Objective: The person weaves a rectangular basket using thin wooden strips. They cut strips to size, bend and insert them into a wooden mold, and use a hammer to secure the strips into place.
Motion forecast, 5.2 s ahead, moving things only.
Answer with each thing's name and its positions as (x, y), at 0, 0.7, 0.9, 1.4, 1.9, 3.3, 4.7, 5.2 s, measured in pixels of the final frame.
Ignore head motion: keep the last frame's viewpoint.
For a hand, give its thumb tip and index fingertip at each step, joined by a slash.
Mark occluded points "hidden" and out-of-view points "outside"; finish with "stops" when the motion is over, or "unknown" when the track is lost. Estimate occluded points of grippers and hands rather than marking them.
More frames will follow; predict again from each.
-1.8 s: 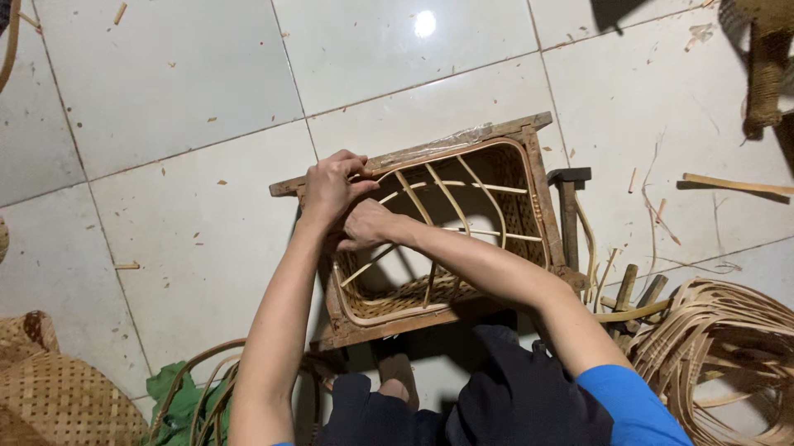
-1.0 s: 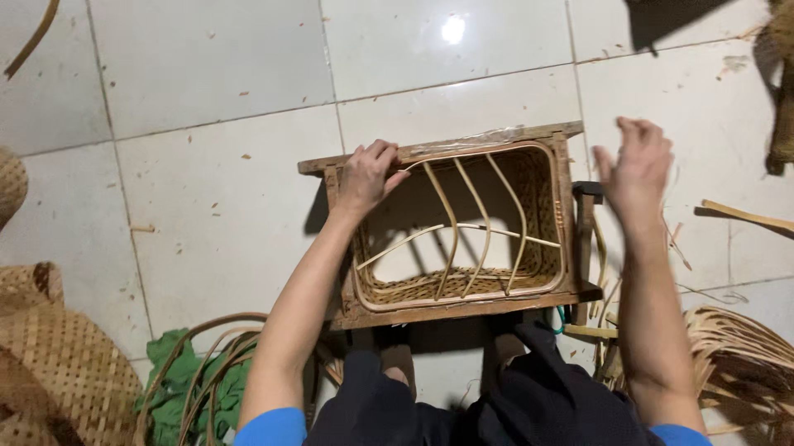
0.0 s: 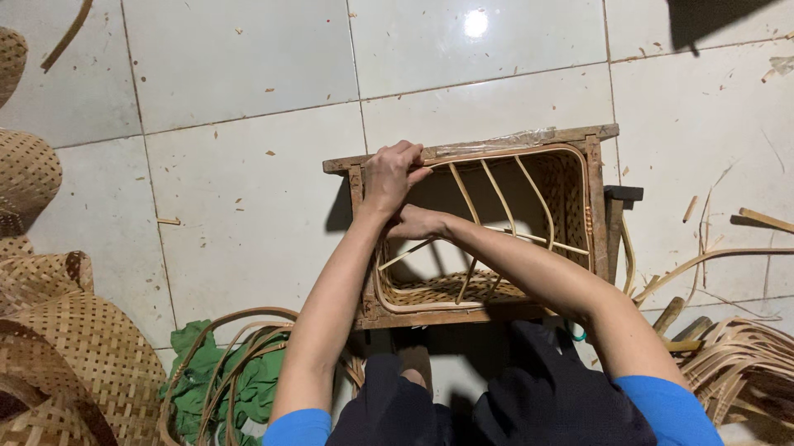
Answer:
short thin bamboo strip: (630, 260) (630, 260) (630, 260) (630, 260) (617, 283) (447, 259) (448, 256) (456, 242)
left hand: (428, 172)/(418, 157) (421, 167)/(421, 152) (422, 169)/(420, 155) (409, 188)/(408, 177) (404, 193)/(402, 188) (416, 179)/(415, 171) (419, 179)/(418, 170) (381, 235)/(347, 210)
right hand: (374, 240)/(366, 224) (460, 155)/(441, 133) (452, 157)/(442, 143) (478, 208)/(487, 176) (623, 284)/(632, 278) (435, 182)/(435, 174) (433, 190)/(436, 186) unknown

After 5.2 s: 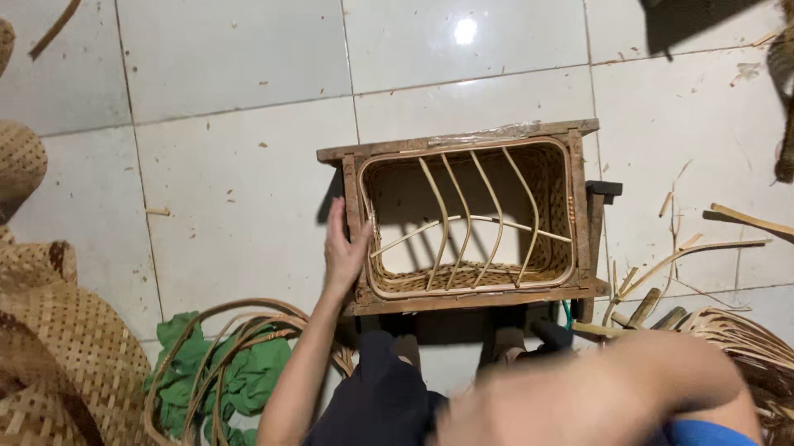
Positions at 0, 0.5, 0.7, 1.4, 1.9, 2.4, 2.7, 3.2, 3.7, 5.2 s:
hammer with wooden handle: (598, 217) (598, 217) (598, 217) (598, 217) (603, 216) (517, 158) (478, 155) (456, 155) (430, 157) (590, 179)
left hand: (372, 219)/(338, 194) (372, 209)/(341, 186) (371, 212)/(343, 188) (491, 256)/(511, 215) (459, 190)/(469, 157) (389, 167)/(419, 151) (389, 166)/(419, 151) (396, 166)/(408, 150) (388, 162)/(394, 148) (380, 182)/(406, 156)

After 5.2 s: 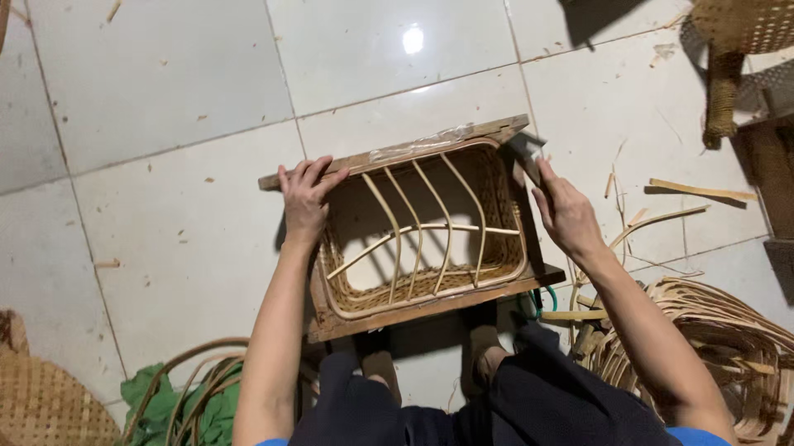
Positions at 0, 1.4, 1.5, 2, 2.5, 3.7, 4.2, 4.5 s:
wooden mold holding a woven basket: (417, 228) (417, 228) (417, 228) (417, 228) (417, 228) (423, 218) (426, 182) (402, 189)
hammer with wooden handle: (531, 165) (468, 310) (459, 304) (380, 314) (378, 220) (575, 178) stops
left hand: (328, 197)/(348, 166) (343, 297)/(310, 262) (342, 296)/(310, 262) (317, 275)/(313, 259) (324, 269)/(312, 250) (300, 236)/(300, 226) (300, 221)/(297, 209) (285, 208)/(291, 193)
right hand: (536, 194)/(542, 158) (515, 321)/(482, 296) (508, 317)/(470, 296) (435, 301)/(389, 302) (415, 234)/(394, 219) (542, 215)/(537, 202) (545, 177)/(548, 157) (510, 181)/(513, 173)

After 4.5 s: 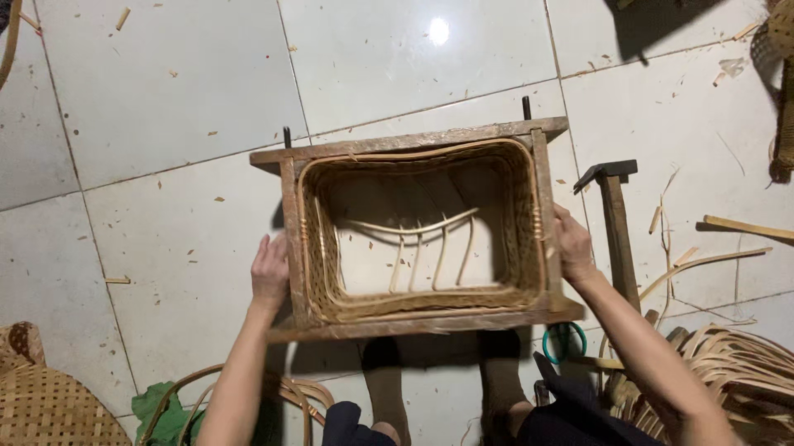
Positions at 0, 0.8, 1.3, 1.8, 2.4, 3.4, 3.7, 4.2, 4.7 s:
wooden mold holding a woven basket: (418, 229) (374, 264) (392, 259) (428, 289) (418, 287) stops
long flat bamboo strip: (695, 264) (695, 264) (693, 275) (655, 299) (425, 275) (424, 293) (433, 279) (439, 279) (418, 245)
left hand: (289, 245)/(296, 229) (353, 255)/(347, 222) (499, 401)/(474, 322) (509, 377)/(507, 345) (464, 318)/(469, 311) (464, 298)/(466, 295) (470, 291)/(473, 290) (474, 287)/(476, 287) (450, 303)/(452, 290)
right hand: (542, 219)/(546, 210) (522, 292)/(527, 276) (711, 252)/(724, 253) (659, 209)/(652, 203) (388, 258)/(402, 251) (379, 249)/(377, 233) (385, 250)/(387, 244) (385, 250)/(391, 244) (483, 257)/(482, 249)

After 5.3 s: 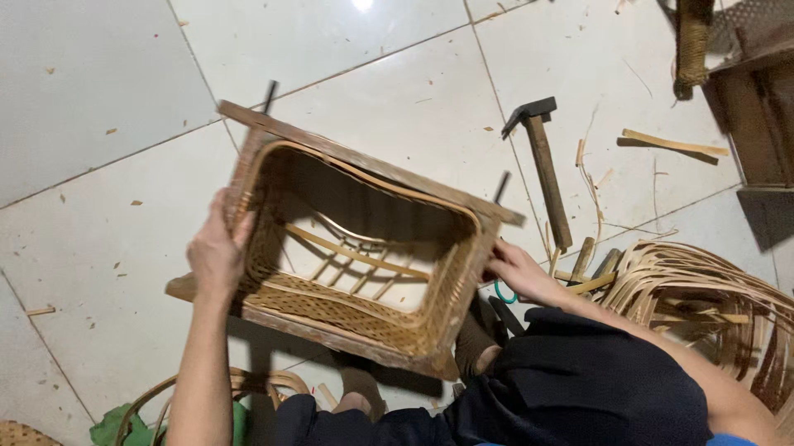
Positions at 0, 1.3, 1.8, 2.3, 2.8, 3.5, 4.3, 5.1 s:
wooden mold holding a woven basket: (354, 245) (353, 175) (352, 173) (351, 177) (353, 179) (353, 184) (349, 179) (360, 174)
hammer with wooden handle: (543, 161) (541, 145) (472, 201) (465, 144) (455, 154) (499, 262) (477, 245) (316, 245)
left hand: (250, 213)/(222, 189) (242, 198)/(211, 189) (240, 208)/(206, 191) (238, 207)/(205, 192) (239, 210)/(207, 194) (237, 211)/(206, 198) (240, 209)/(210, 197) (240, 207)/(222, 195)
right hand: (485, 260)/(475, 237) (517, 153)/(522, 151) (449, 208)/(447, 202) (438, 145)/(439, 144) (426, 152)/(431, 152) (466, 263)/(467, 263) (435, 254)/(435, 258) (287, 245)/(289, 246)

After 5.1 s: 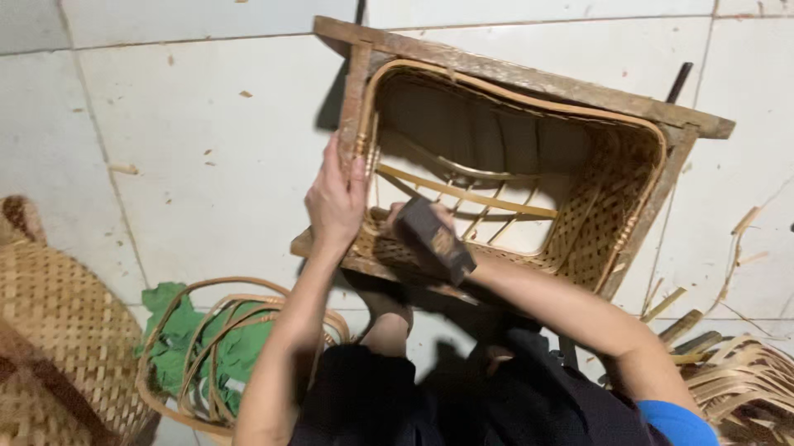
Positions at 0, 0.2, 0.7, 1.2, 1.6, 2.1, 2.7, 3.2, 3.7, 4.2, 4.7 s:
wooden mold holding a woven basket: (502, 173) (504, 166) (505, 170) (511, 171) (508, 182) (507, 178) (479, 190) (478, 196) (515, 213) (493, 181) (498, 186)
hammer with wooden handle: (429, 238) (462, 173) (458, 134) (476, 120) (516, 167) (466, 143) (718, 190) (699, 228) stops
left hand: (356, 158)/(336, 134) (360, 155)/(336, 126) (369, 153)/(345, 125) (368, 148)/(344, 122) (366, 149)/(342, 125) (366, 149)/(344, 124) (346, 158)/(342, 125) (339, 145)/(340, 122) (337, 152)/(329, 136) (353, 148)/(356, 132) (496, 110)/(549, 94)
right hand: (400, 227)/(397, 225) (416, 164)/(410, 177) (406, 103)/(408, 117) (435, 90)/(444, 103) (486, 161)/(469, 152) (418, 136)/(421, 115) (704, 174)/(724, 177) (598, 216)/(613, 185) (704, 230)/(702, 215) (614, 205)/(624, 198) (675, 214)/(719, 201)

